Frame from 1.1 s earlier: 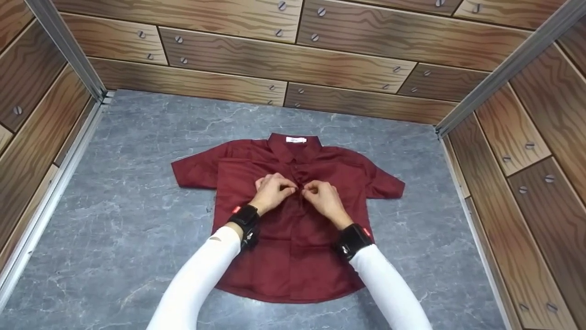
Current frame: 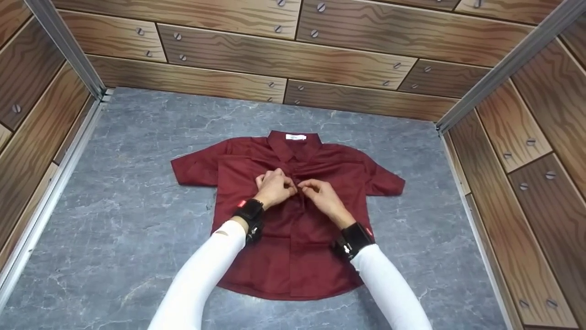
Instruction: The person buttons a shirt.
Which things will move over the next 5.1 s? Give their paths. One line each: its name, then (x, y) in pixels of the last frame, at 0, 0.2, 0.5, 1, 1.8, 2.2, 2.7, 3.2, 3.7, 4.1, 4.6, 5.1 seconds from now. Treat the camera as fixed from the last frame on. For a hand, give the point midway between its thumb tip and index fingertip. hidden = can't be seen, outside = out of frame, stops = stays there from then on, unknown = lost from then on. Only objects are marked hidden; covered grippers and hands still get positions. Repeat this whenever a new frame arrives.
dark red short-sleeved shirt: (293, 210) (293, 211) (293, 210) (293, 210) (292, 209) (291, 208) (292, 207) (292, 209) (292, 209) (293, 194) (293, 184) (293, 184)
left hand: (303, 195) (302, 195) (301, 195) (303, 193) (303, 194) (299, 194) (300, 192) (293, 210) (221, 170) (234, 146) (228, 170) (237, 176)
right hand: (309, 192) (308, 192) (305, 193) (307, 193) (310, 195) (304, 198) (311, 205) (318, 217) (375, 182) (350, 156) (375, 176) (368, 180)

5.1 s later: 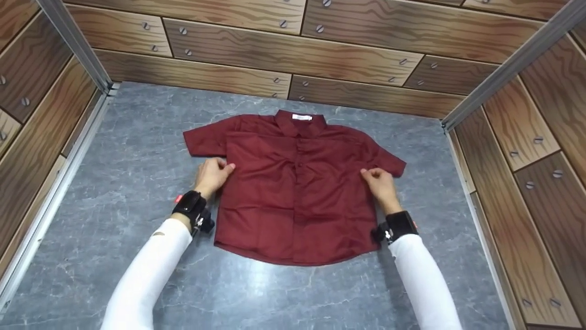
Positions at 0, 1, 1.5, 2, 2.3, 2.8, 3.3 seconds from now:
dark red short-sleeved shirt: (297, 180) (297, 201) (295, 206) (294, 207) (294, 210) (295, 209) hidden
left hand: (241, 171) (234, 189) (232, 188) (254, 172) (268, 184) (265, 169) unknown
right hand: (372, 177) (375, 194) (377, 197) (358, 184) (330, 192) (337, 173) unknown

